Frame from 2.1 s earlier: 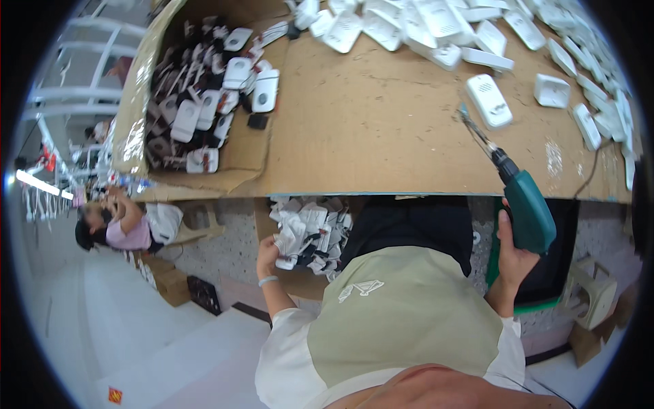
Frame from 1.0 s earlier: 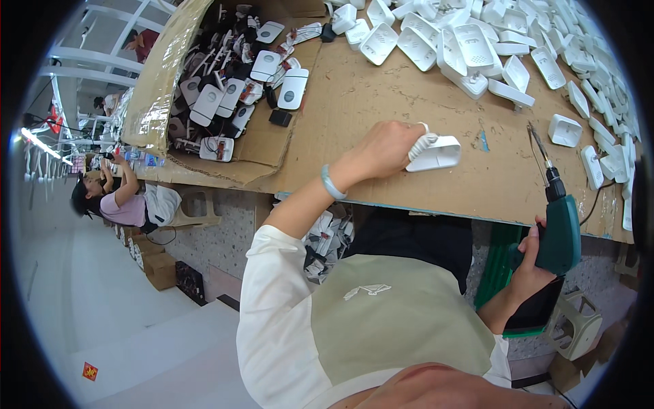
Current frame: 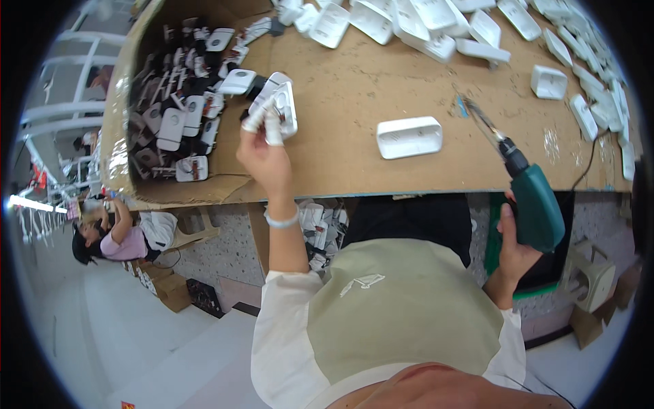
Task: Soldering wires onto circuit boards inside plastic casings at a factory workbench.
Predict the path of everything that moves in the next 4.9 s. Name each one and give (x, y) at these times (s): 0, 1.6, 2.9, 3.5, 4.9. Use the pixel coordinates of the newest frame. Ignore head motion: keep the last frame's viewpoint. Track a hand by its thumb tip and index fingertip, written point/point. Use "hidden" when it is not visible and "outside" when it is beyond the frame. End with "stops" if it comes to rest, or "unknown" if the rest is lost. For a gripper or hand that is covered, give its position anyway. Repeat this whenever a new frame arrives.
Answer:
teal soldering gun: (533, 202) (475, 206) (490, 219) (489, 216) (477, 204)
white cover with circuit board and black block: (274, 97) (367, 157) stops
left hand: (273, 110)/(265, 99) (410, 149)/(405, 142) (410, 160)/(402, 150) (412, 153)/(413, 145) (409, 139)/(408, 133)
right hand: (503, 207)/(517, 191) (470, 221)/(478, 210) (478, 230)/(486, 219) (477, 225)/(486, 215) (474, 219)/(482, 206)

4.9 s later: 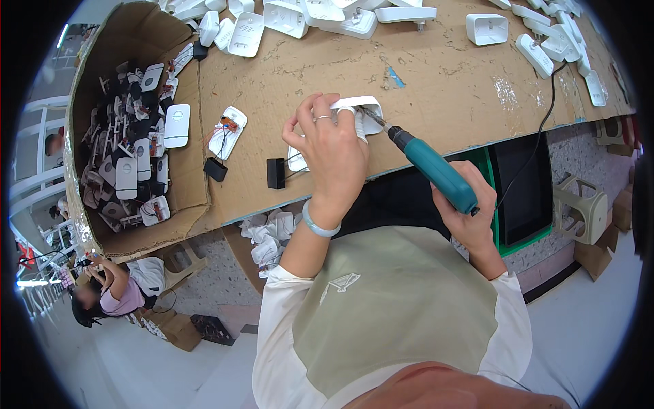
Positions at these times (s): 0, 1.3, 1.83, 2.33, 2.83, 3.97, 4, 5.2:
teal soldering gun: (436, 172) (477, 181) (470, 185) (442, 177) (429, 181) (437, 185) (437, 185) (445, 186)
left hand: (348, 124)/(346, 119) (350, 125)/(346, 116) (347, 137)/(341, 133) (358, 123)/(350, 127) (359, 120)/(350, 122) stops
right hand: (437, 188)/(442, 173) (458, 191)/(467, 180) (452, 194)/(459, 183) (440, 192)/(447, 176) (436, 194)/(440, 178) (439, 194)/(444, 180) (440, 194)/(445, 181) (442, 198)/(450, 181)

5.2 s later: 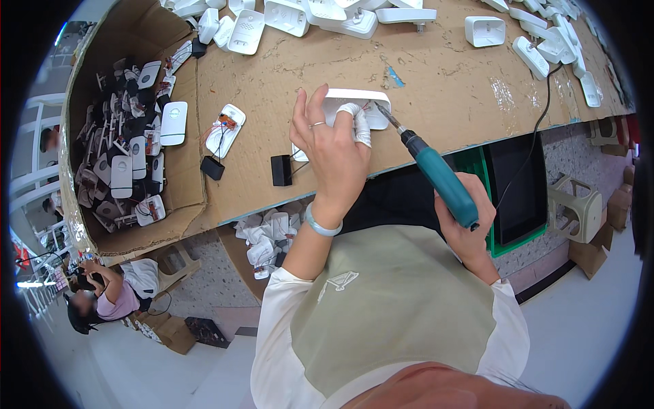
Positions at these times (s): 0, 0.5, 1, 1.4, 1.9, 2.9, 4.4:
teal soldering gun: (443, 184) (439, 179) (438, 177) (436, 175) (436, 177) (484, 185) (427, 162)
white plastic casing: (357, 108) (360, 108) (360, 106) (360, 106) (361, 106) (361, 106) (301, 101)
right hand: (440, 196)/(448, 179) (438, 192)/(444, 175) (437, 191)/(446, 176) (437, 191)/(444, 177) (438, 193)/(444, 172) (459, 190)/(470, 180) (412, 177)/(417, 163)

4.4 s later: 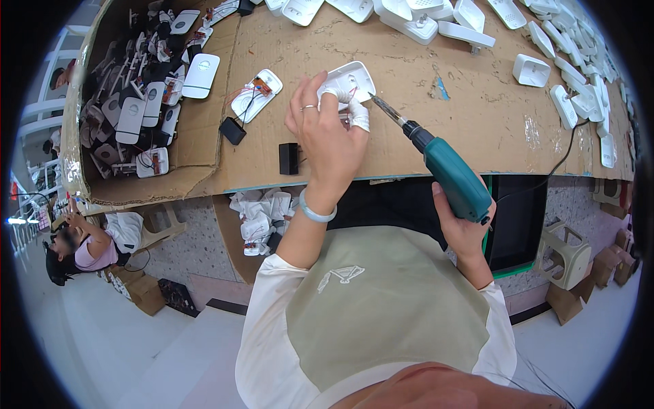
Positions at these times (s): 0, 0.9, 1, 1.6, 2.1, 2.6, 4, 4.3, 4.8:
teal soldering gun: (454, 176) (464, 178) (464, 179) (446, 162) (445, 163) (447, 160) (482, 184) (489, 187) (505, 186)
white plastic casing: (345, 84) (363, 94) (367, 97) (367, 97) (368, 97) (368, 97) (359, 97) (354, 98) (247, 209)
white cover with circuit board and black block: (343, 123) (343, 123) (343, 123) (343, 123) (343, 123) (343, 123) hidden (368, 144) (264, 236)
left hand: (353, 108)/(344, 100) (361, 99)/(356, 90) (361, 102)/(359, 94) (361, 107)/(358, 98) (362, 108)/(358, 97) (362, 107)/(358, 96) (358, 118)/(349, 107) (361, 110)/(348, 103) (227, 206)/(255, 180)
right hand: (436, 186)/(445, 175) (444, 187)/(452, 175) (445, 188)/(452, 178) (436, 175)/(445, 164) (439, 178)/(446, 166) (442, 176)/(449, 162) (458, 192)/(467, 180) (463, 193)/(473, 182) (473, 195)/(483, 177)

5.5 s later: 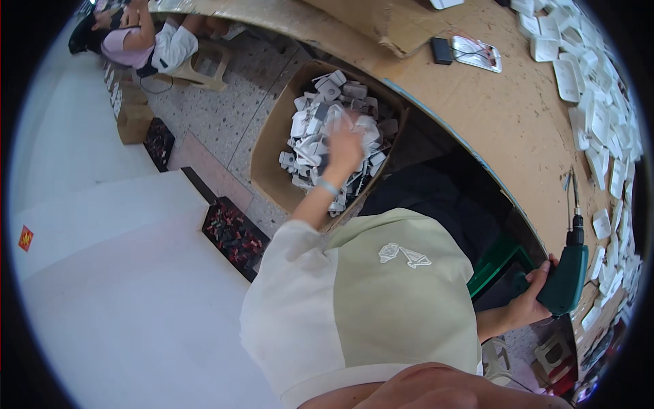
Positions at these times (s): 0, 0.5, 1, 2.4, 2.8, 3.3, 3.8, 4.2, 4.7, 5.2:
teal soldering gun: (567, 276) (574, 289) (573, 281) (585, 277) (585, 279) (585, 274) (586, 264) (583, 268) (542, 266) (530, 248)
white cover with exposed circuit board and black block: (476, 53) (476, 53) (476, 53) (476, 53) (476, 53) (476, 53) (474, 54) (486, 56) (517, 158) hidden
white plastic casing: hidden hidden hidden (529, 111) (533, 152) (540, 158) (540, 158) (540, 158) (540, 158) (532, 153)
white plastic casing: hidden hidden hidden (555, 154) (572, 175) stops
white plastic casing: hidden hidden hidden (498, 40) (508, 58) stops
left hand: (361, 143)/(360, 129) (339, 161)/(340, 145) (276, 171)/(263, 169) (546, 83)/(548, 60) (510, 146)/(527, 141) (465, 42)/(436, 27) (470, 37)/(444, 14) (475, 36)/(462, 19) (500, 145)/(508, 138) (513, 161)/(513, 158)
right hand: (547, 263)/(556, 257) (554, 275)/(565, 271) (553, 265)/(563, 260) (573, 261)/(581, 260) (570, 262)/(580, 260) (571, 258)/(581, 255) (570, 250)/(581, 246) (567, 254)/(578, 249) (529, 258)/(541, 254) (520, 250)/(534, 245)

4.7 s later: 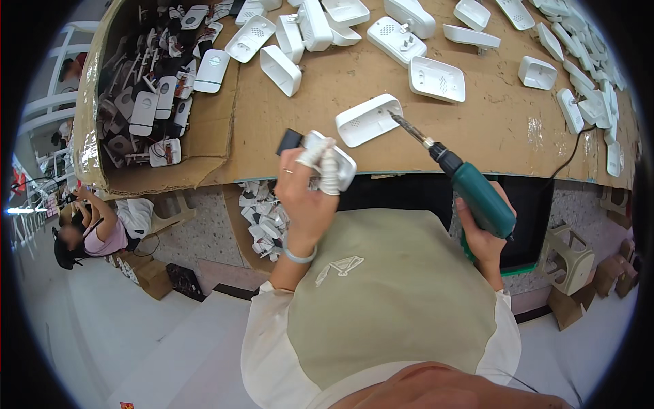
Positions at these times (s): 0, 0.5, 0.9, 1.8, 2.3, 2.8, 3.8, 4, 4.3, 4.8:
teal soldering gun: (479, 195) (456, 186) (447, 179) (447, 178) (476, 191) (475, 193) (452, 178) (447, 173) stops
white cover with exposed circuit board and black block: (332, 161) hidden hidden hidden hidden (390, 152) stops
left hand: (326, 152)/(326, 142) (368, 135)/(364, 134) (371, 134)/(365, 130) (371, 135)/(366, 128) (368, 138)/(365, 131) (362, 151)/(365, 138) (365, 130)/(363, 125) stops
right hand: (458, 199)/(466, 187) (448, 195)/(456, 182) (444, 192)/(450, 176) (447, 195)/(453, 180) (457, 199)/(465, 189) (456, 202)/(464, 191) (443, 190)/(453, 176) (442, 187)/(451, 172) (442, 188)/(451, 174) (443, 189)/(450, 178)

